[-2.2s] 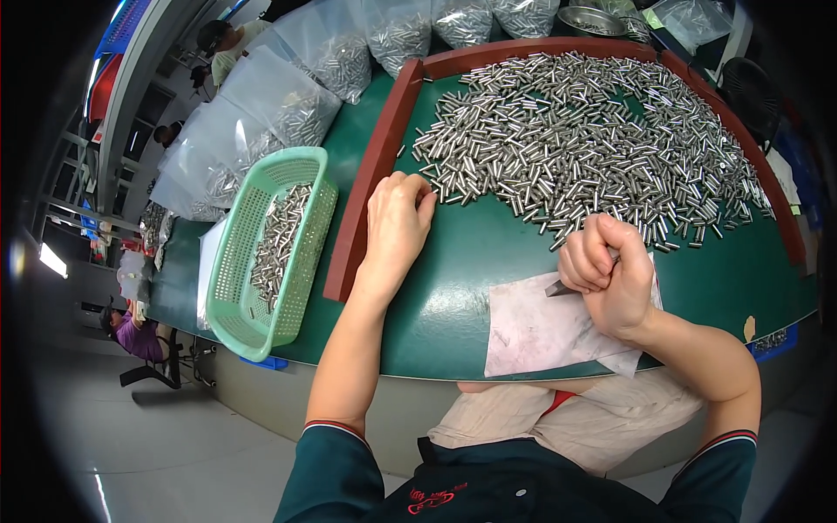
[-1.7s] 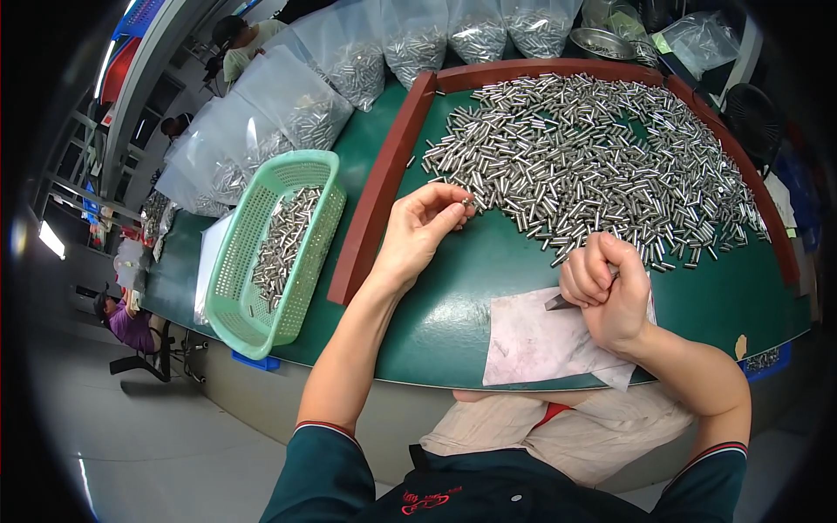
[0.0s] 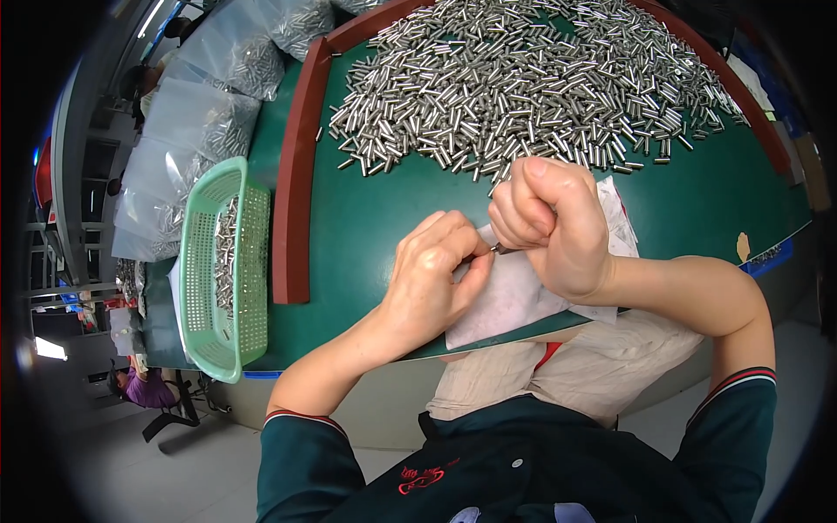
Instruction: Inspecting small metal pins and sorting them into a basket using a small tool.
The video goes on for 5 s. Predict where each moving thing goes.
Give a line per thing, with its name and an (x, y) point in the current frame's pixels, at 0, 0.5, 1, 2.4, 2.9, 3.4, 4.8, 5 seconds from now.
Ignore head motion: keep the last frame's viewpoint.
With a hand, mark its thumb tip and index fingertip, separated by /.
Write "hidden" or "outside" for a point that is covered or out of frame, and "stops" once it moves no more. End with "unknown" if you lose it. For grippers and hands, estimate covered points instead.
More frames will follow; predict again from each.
small steel pin: (493, 250) (474, 224) hidden hidden hidden hidden hidden hidden
small steel pin: hidden hidden (346, 162) (417, 178) (404, 176) (378, 175) hidden hidden
small steel pin: hidden hidden hidden (313, 197) (313, 197) (313, 197) (380, 168) (379, 166)
left hand: (478, 257)/(473, 258) (467, 233)/(463, 229) (334, 156)/(333, 165) (415, 181)/(420, 179) (397, 174)/(414, 174) (365, 163)/(389, 170) (370, 162)/(388, 164) (370, 169)/(383, 169)
right hand: (523, 169)/(549, 226) (530, 170)/(553, 225) (535, 154)/(558, 214) unknown

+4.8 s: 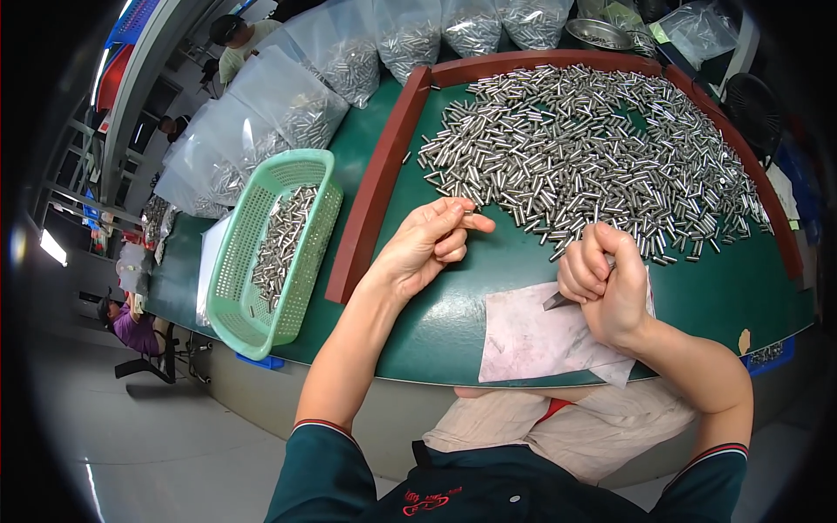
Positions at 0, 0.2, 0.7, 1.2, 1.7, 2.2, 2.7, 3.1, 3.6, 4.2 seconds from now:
small steel pin: (467, 211) (469, 210) (475, 217) (476, 220) (530, 298) (531, 298) (532, 299) (534, 297) (517, 268) hidden
left hand: (457, 202)/(471, 208) (457, 209)/(467, 211) (467, 214)/(483, 213) (472, 215)/(482, 222) (520, 307)/(509, 300) unknown

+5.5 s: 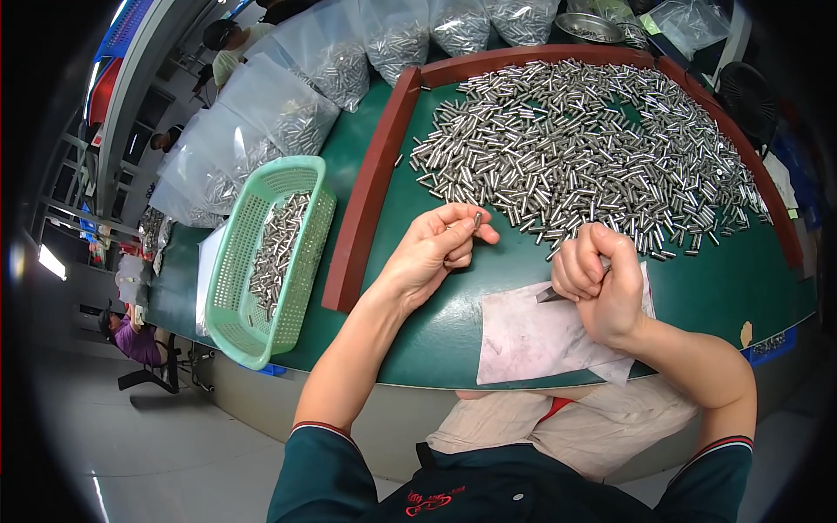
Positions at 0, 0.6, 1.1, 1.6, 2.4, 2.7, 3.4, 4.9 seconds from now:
small steel pin: (477, 221) (529, 303) (527, 303) (528, 301) (531, 299) (509, 259) hidden hidden
small steel pin: hidden hidden hidden hidden (460, 210) (460, 210) (455, 209) (484, 228)
left hand: (475, 221)/(485, 220) (522, 310)/(505, 306) (522, 311)/(502, 307) (522, 309)/(502, 305) (525, 308)/(504, 304) (498, 251)/(505, 261) (463, 216)/(446, 209) (481, 230)/(492, 231)

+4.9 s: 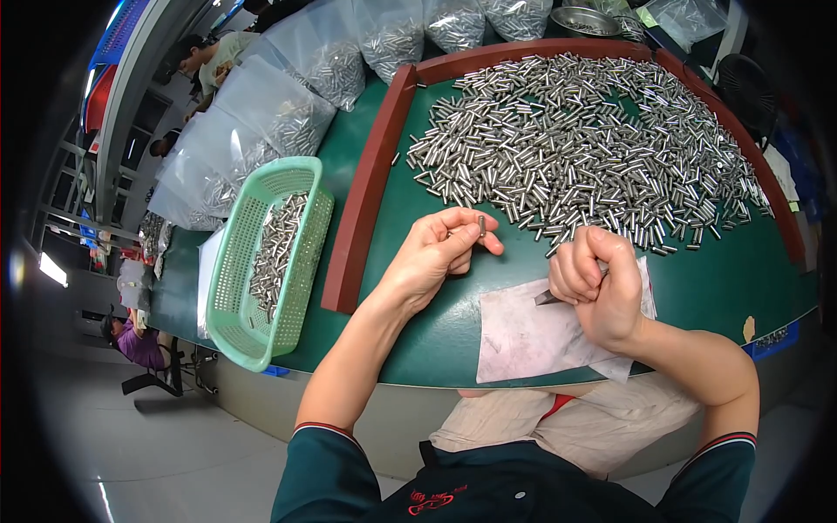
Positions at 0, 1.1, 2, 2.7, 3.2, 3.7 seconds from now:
small steel pin: (481, 226) (531, 296) (534, 294) (496, 244) (480, 243) hidden
left hand: (479, 228)/(490, 229) (524, 305)/(507, 300) (525, 304)/(505, 301) (489, 234)/(501, 238) (482, 229)/(494, 235) (443, 195)/(442, 203)

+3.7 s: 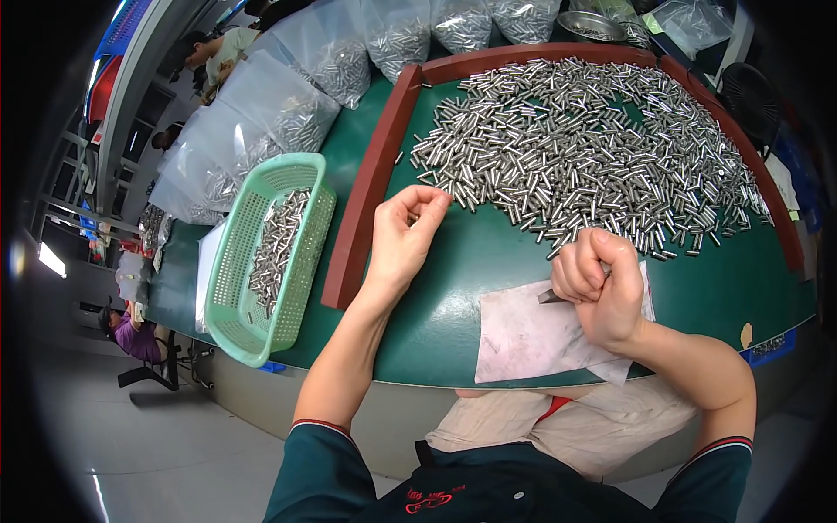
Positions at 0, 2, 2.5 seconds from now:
left hand: (445, 196)/(444, 204) (448, 199)/(471, 210) (445, 188)/(444, 222)

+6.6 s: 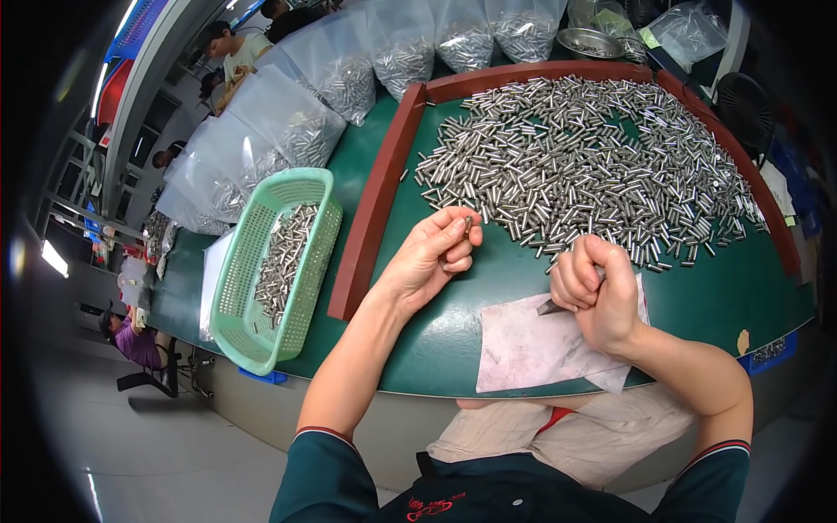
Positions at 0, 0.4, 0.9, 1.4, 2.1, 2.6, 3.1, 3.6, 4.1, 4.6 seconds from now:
small steel pin: (468, 225) (466, 228) (522, 314) (526, 315) (526, 315) (526, 315) (499, 271) hidden hidden hidden
small steel pin: hidden hidden hidden hidden hidden hidden hidden hidden (463, 213) (474, 244)
left hand: (461, 219)/(472, 221) (460, 221)/(475, 226) (522, 323)/(510, 311) (517, 321)/(506, 317) (519, 322)/(504, 318) (522, 318)/(506, 316) (490, 261)/(501, 266) (451, 221)/(447, 218) (455, 215)/(460, 220) (493, 248)/(496, 240)

